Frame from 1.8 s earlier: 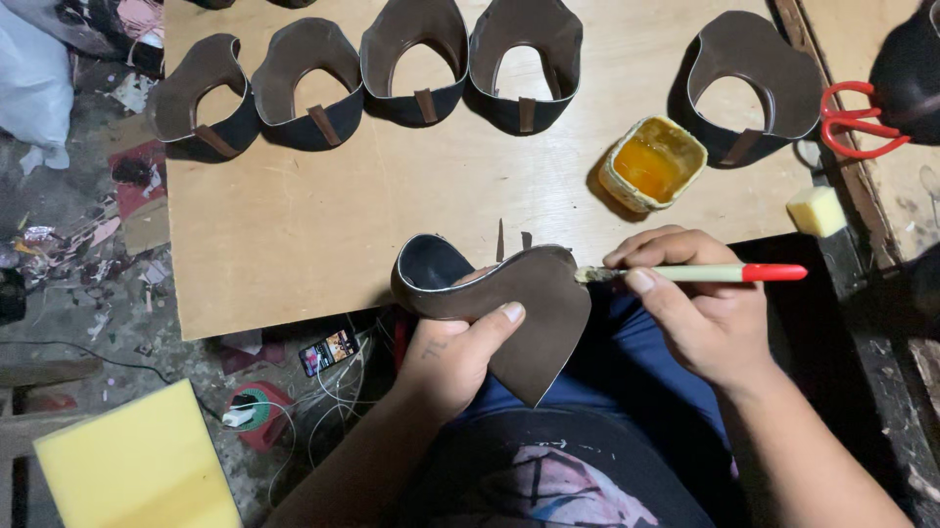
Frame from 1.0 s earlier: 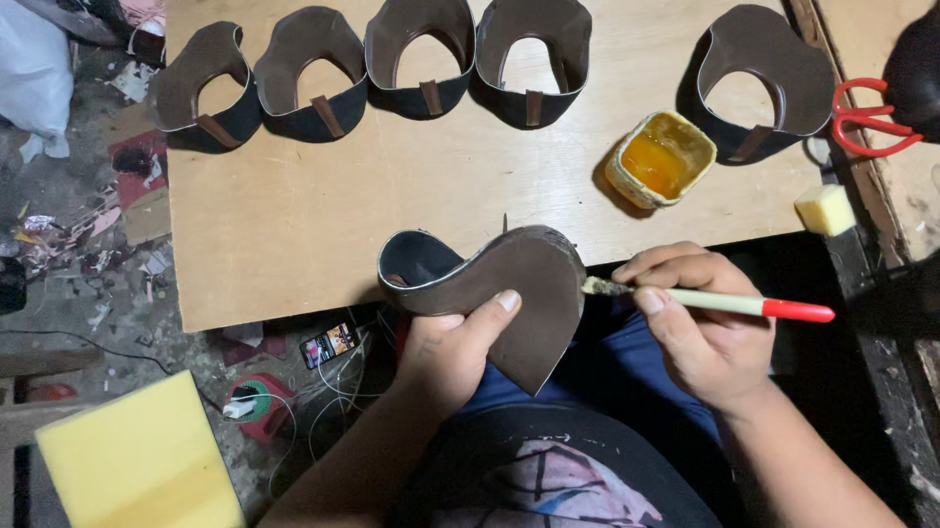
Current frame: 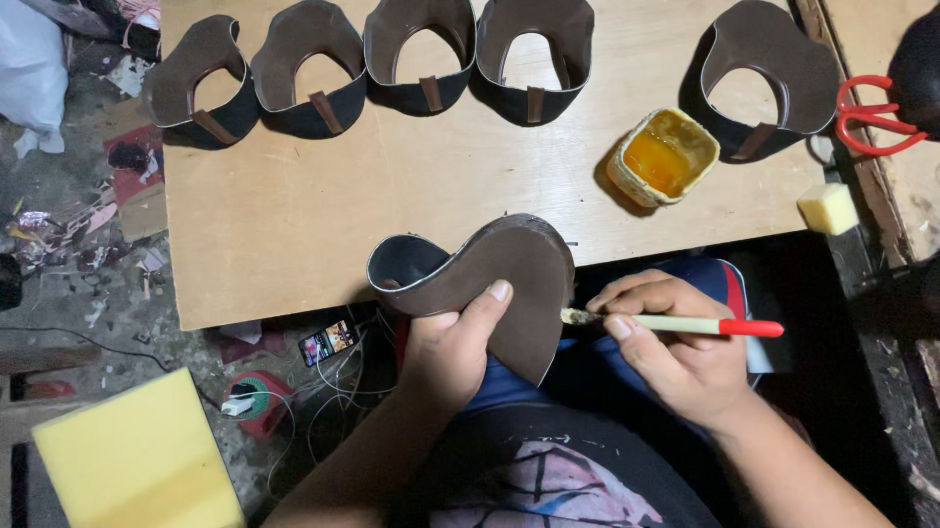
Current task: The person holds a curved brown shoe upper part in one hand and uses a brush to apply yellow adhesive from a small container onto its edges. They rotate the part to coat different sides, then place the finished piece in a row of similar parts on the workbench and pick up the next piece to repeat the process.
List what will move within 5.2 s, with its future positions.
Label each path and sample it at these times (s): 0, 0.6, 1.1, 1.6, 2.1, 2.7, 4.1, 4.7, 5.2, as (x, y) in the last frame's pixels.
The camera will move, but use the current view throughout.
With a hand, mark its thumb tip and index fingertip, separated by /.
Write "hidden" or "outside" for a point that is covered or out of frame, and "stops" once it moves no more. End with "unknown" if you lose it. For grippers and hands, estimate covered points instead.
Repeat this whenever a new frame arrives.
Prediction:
brush with cream and red handle: (673, 323) (687, 153) (702, 244) (697, 276) (679, 294) (673, 312) (676, 317) (669, 334) (688, 320)
brown and black shoe upper: (488, 282) (488, 261) (500, 266) (506, 280) (502, 275) (475, 253) (501, 255) (503, 252) (533, 249)
left hand: (501, 291)/(515, 260) (520, 313)/(538, 286) (525, 305)/(541, 277) (521, 310)/(522, 250) (517, 306)/(508, 246) (497, 274)/(510, 256) (518, 279)/(541, 282) (510, 270)/(527, 282) (534, 293)/(541, 230)
right hand: (620, 324)/(621, 312) (664, 160)/(685, 152) (676, 251)/(665, 235) (654, 274)/(654, 256) (638, 305)/(642, 286) (636, 318)/(640, 300) (644, 307)/(643, 286) (636, 327)/(630, 311) (666, 324)/(661, 294)

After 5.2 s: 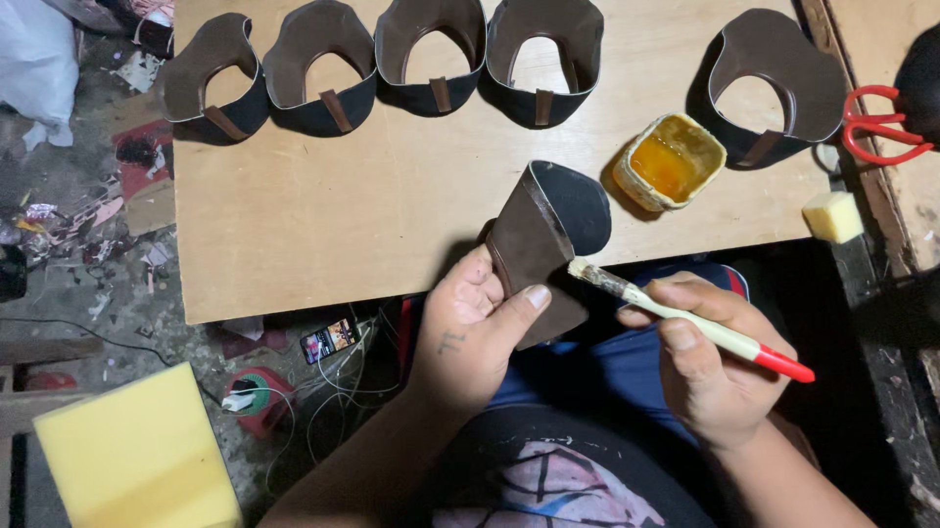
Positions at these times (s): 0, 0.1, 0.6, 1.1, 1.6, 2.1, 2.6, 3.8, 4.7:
brush with cream and red handle: (693, 323) (690, 322) (698, 329) (671, 294) (703, 319) (712, 305) (716, 339) (732, 193) (718, 189)
brown and black shoe upper: (540, 249) (534, 241) (518, 231) (557, 260) (553, 264) (563, 268) (553, 258) (522, 264) (571, 273)
left hand: (540, 293)/(548, 231) (535, 292)/(541, 231) (518, 281)/(522, 226) (545, 312)/(562, 276) (535, 308)/(552, 268) (542, 326)/(559, 268) (529, 313)/(540, 250) (473, 272)/(497, 238) (576, 370)/(594, 354)
right hand: (671, 327)/(667, 296) (669, 322)/(661, 300) (666, 333)/(669, 306) (625, 330)/(673, 274) (668, 315)/(668, 293) (673, 299)/(673, 283) (664, 327)/(660, 309) (771, 167)/(734, 189) (683, 224)/(625, 230)

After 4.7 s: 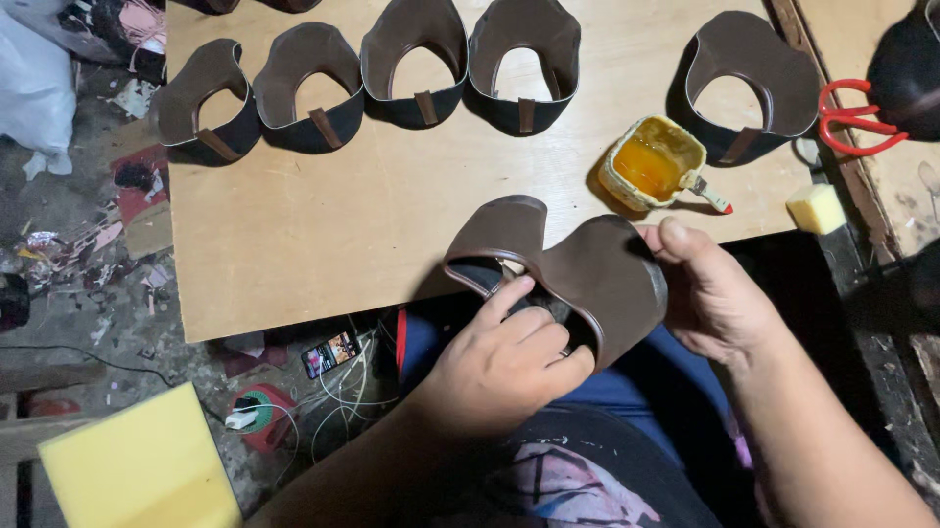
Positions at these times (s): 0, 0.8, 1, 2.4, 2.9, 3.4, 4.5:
brown and black shoe upper: (561, 276) (637, 245) (621, 301) (728, 5) (664, 8) (638, 7) (638, 7)
brown and black shoe upper: (750, 88) (750, 88) (750, 88) (750, 88) (750, 88) (750, 88) (515, 208)
left hand: (566, 371)/(583, 354) (459, 283)/(447, 255) (428, 263)/(495, 259) (462, 309)/(450, 283) (458, 338)/(453, 323) (460, 337)/(454, 325) (505, 326)/(484, 265)
right hand: (665, 223)/(611, 231) (712, 284)/(731, 261) (724, 307)/(762, 279) outside outside unknown

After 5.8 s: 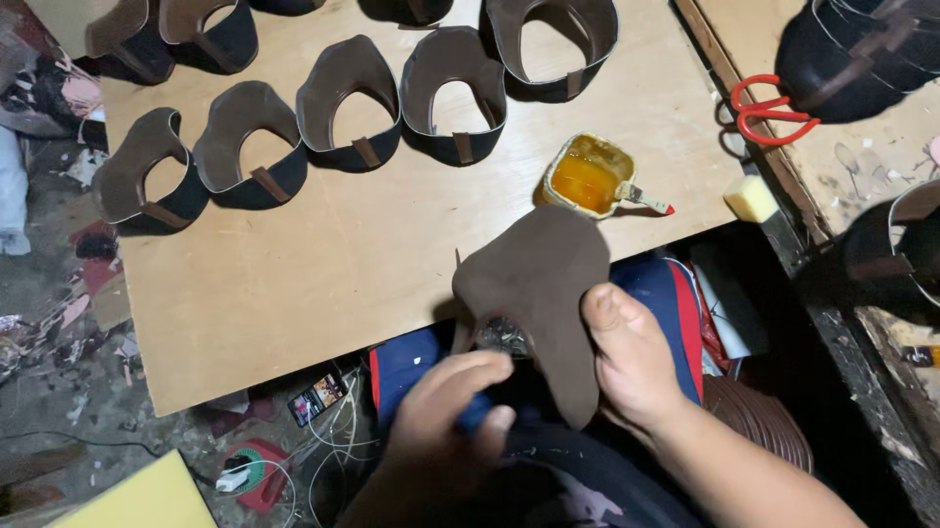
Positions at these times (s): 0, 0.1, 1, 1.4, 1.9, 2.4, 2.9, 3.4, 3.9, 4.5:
brush with cream and red handle: (640, 198) (640, 198) (646, 195) (682, 190) (643, 172) (613, 291) (631, 322) (628, 324) (618, 329) (642, 218)
brown and black shoe upper: (535, 301) (522, 328) (467, 353) (462, 349) (451, 327) (480, 317) (475, 320) (476, 321) (481, 328) (472, 330)
left hand: (488, 403)/(483, 368) (524, 424)/(523, 376) (455, 383)/(471, 333) (460, 381)/(477, 327) (465, 371)/(475, 328) (491, 355)/(501, 307) (483, 346)/(485, 292) (484, 344)/(491, 297) (483, 345)/(485, 287) (464, 347)/(464, 284)
right hand: (602, 292)/(551, 297) (574, 309)/(530, 322) (666, 158)/(638, 185) (676, 173)/(663, 166) (621, 180)/(632, 167) (586, 308)/(580, 288) (585, 334)/(586, 315) (581, 331)/(581, 316) (575, 337)/(576, 321) (600, 227)/(604, 209)

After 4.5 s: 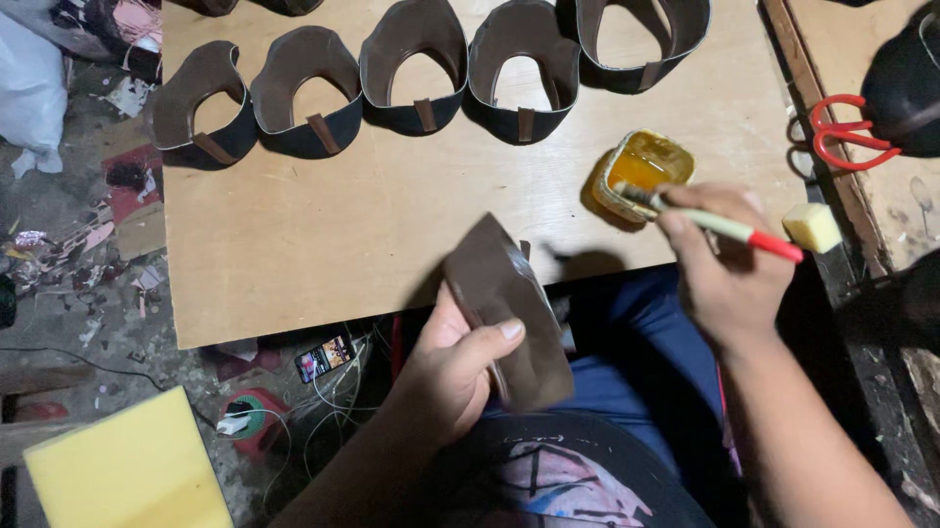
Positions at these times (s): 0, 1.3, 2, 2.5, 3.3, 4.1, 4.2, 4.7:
brush with cream and red handle: (709, 221) (683, 286) (632, 349) (647, 334) (706, 266) (714, 249) (718, 283) (670, 301)
brown and black shoe upper: (508, 311) (517, 308) (493, 291) (492, 290) (500, 303) (506, 269) (516, 271) (527, 274)
left hand: (510, 324)/(515, 262) (533, 335)/(544, 286) (516, 311)/(517, 274) (510, 304)/(501, 251) (508, 331)/(487, 244) (527, 338)/(497, 247) (533, 341)/(510, 254) (534, 349)/(505, 259)
right hand: (663, 224)/(670, 207) (624, 302)/(631, 281) (578, 354)/(588, 332) (606, 338)/(608, 317) (652, 255)/(661, 251) (671, 257)/(671, 243) (667, 291)/(674, 269) (617, 298)/(626, 283)

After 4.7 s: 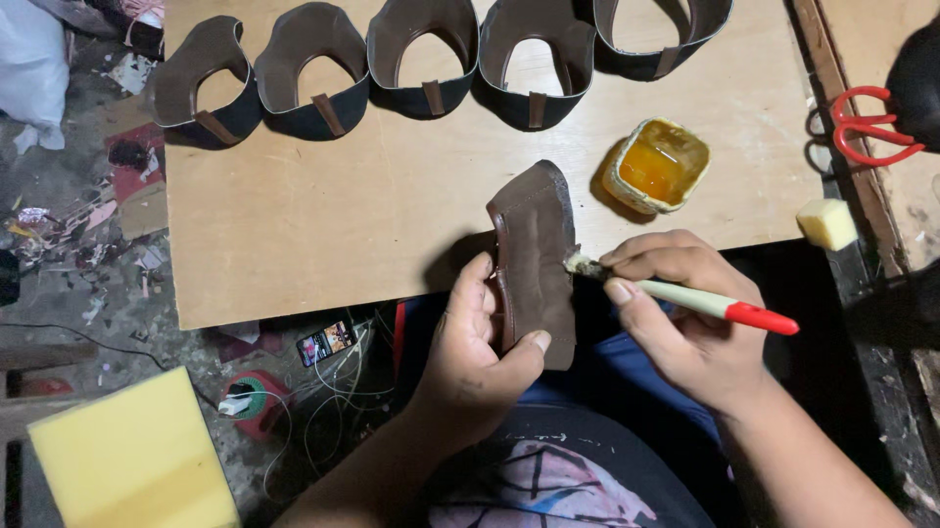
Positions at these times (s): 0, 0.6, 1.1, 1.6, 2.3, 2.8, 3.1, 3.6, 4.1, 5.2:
brush with cream and red handle: (681, 295) (687, 312) (700, 311) (691, 328) (743, 235) (717, 161) (704, 270) (683, 300) (671, 313) (668, 362)
brown and black shoe upper: (535, 264) (520, 261) (526, 273) (523, 293) (507, 283) (492, 302) (511, 297) (518, 299) (514, 295) (499, 272)
left hand: (539, 340)/(513, 248) (530, 331)/(503, 245) (528, 317)/(544, 294) (533, 324)/(544, 292) (524, 318)/(515, 243) (501, 291)/(514, 259) (515, 289)/(532, 271) (524, 302)/(541, 275) (522, 301)/(537, 267) (509, 291)/(449, 208)
right hand: (627, 290)/(637, 276) (621, 319)/(625, 305) (633, 310)/(641, 293) (629, 324)/(633, 306) (684, 232)/(695, 215) (684, 172)/(704, 150) (667, 275)/(659, 252) (635, 300)/(633, 283) (617, 320)/(612, 305) (610, 354)/(626, 312)

